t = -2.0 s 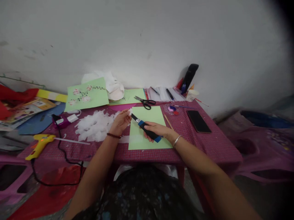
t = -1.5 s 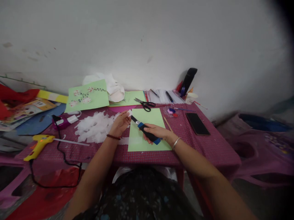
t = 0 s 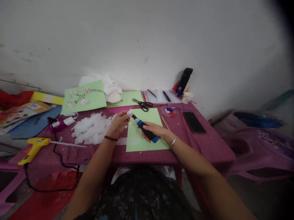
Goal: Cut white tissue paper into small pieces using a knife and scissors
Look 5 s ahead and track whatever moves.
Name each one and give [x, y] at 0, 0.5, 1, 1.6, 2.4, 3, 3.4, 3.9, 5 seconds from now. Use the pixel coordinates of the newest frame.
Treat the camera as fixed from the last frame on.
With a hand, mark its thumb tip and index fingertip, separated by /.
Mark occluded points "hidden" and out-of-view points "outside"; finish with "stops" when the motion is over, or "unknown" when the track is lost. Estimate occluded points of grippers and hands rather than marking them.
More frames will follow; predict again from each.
blue and black utility knife: [145, 128] [145, 130] [147, 130] [146, 130] [151, 122] [151, 122] [150, 122] hidden hidden
small folded white tissue piece: [130, 113] [131, 117] [131, 118] [132, 121] [125, 116] hidden hidden hidden hidden
white tissue paper strip: [125, 141] [125, 141] [125, 141] [125, 141] [125, 141] [125, 141] [127, 139] [141, 120] [138, 127]
left hand: [131, 115]/[128, 113] [133, 121]/[134, 113] unknown
right hand: [142, 127]/[140, 128] [142, 128]/[140, 129] [143, 129]/[141, 130] [143, 129]/[143, 131] [148, 124]/[149, 124] [153, 125]/[150, 120] [151, 123]/[150, 119] [148, 114]/[144, 118] [141, 120]/[139, 122]

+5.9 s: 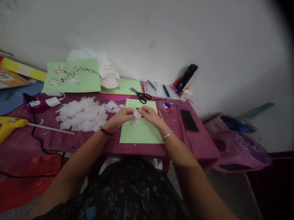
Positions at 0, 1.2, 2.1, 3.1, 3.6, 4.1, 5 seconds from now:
blue and black utility knife: hidden [152, 112] [147, 125] [147, 125] [148, 125] [150, 127] [152, 128]
white tissue paper strip: [136, 117] [122, 108] [127, 114] [130, 113] [129, 113] [125, 115] [128, 119]
left hand: [135, 118]/[134, 118] [124, 105]/[124, 105] [129, 110]/[129, 113] [131, 110]/[131, 112] [134, 115]/[131, 118] [129, 117]/[129, 118] [129, 126]/[128, 125]
right hand: [137, 111]/[140, 114] [150, 114]/[149, 114] [143, 120]/[141, 122] [144, 120]/[142, 121] [145, 121]/[141, 121] [147, 123]/[143, 124] [150, 124]/[145, 124]

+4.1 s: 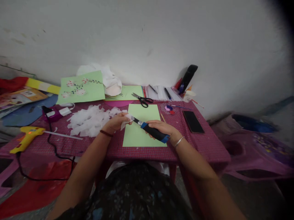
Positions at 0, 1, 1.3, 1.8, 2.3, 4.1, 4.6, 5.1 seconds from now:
blue and black utility knife: [150, 130] [153, 131] [154, 125] [150, 121] hidden hidden hidden hidden
white tissue paper strip: [127, 120] [130, 123] [122, 116] [114, 108] [128, 116] [128, 117] [131, 114] [133, 115]
left hand: [130, 121]/[130, 122] [130, 130]/[130, 129] [126, 117]/[121, 117] [103, 100]/[113, 108] [124, 106]/[128, 111] [130, 113]/[128, 116] [132, 118]/[131, 113] [131, 111]/[130, 115]
right hand: [147, 126]/[144, 127] [150, 128]/[146, 128] [151, 121]/[148, 122] [150, 123]/[149, 120] [128, 111]/[131, 112] [136, 114]/[130, 114] [131, 110]/[135, 114] [132, 109]/[135, 111]

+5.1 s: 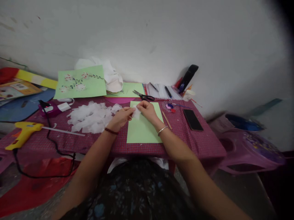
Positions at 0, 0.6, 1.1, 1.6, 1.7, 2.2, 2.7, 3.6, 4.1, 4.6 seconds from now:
blue and black utility knife: hidden [152, 119] [144, 124] [144, 125] [144, 125] [145, 124] [145, 123] [148, 125] stops
white tissue paper strip: [136, 112] [122, 104] [125, 108] [125, 108] [125, 108] [128, 110] [130, 111] [129, 114] stops
left hand: [135, 108]/[134, 112] [121, 104]/[119, 105] [126, 108]/[126, 108] [126, 108]/[126, 108] [126, 108]/[127, 109] [129, 108]/[127, 110] [133, 113]/[132, 112] [134, 117]/[131, 118] [132, 119]/[128, 120] [134, 120]/[131, 120]
right hand: [136, 106]/[138, 108] [150, 120]/[149, 118] [140, 120]/[137, 122] [141, 121]/[138, 123] [141, 120]/[138, 123] [142, 119]/[139, 120] [142, 118]/[140, 120] [144, 121]/[141, 122] stops

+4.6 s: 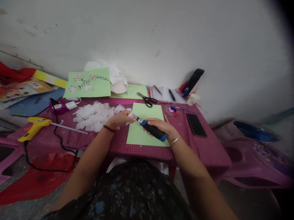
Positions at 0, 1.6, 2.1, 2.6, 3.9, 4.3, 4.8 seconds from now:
white tissue paper strip: [132, 116] hidden [129, 109] [127, 107] [128, 110] [131, 107] [132, 107]

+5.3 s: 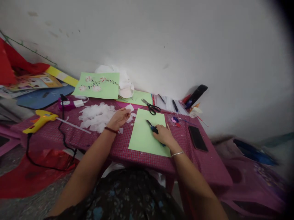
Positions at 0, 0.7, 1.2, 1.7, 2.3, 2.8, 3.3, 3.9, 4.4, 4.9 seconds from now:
blue and black utility knife: [154, 129] [144, 133] [145, 131] [146, 131] [146, 132] [147, 133] [149, 134] [149, 134] [149, 133] [155, 126]
white tissue paper strip: [130, 109] [133, 113] [134, 111] [135, 113] [136, 113] [136, 117] [136, 117] [137, 116] [140, 123] [108, 100]
left hand: [131, 110]/[128, 110] [133, 111]/[131, 111] [137, 113]/[132, 113] [139, 116]/[134, 116] [138, 116]/[134, 116] [138, 121]/[135, 121] [138, 122]/[133, 122] [138, 121]/[136, 121] [140, 126]/[138, 128] [106, 101]/[104, 102]
right hand: [154, 133]/[154, 129] [141, 130]/[141, 131] [142, 128]/[141, 127] [142, 128]/[142, 127] [143, 128]/[143, 128] [144, 130]/[144, 129] [145, 131]/[145, 131] [145, 131]/[145, 131] [145, 132]/[145, 132] [153, 127]/[151, 126]

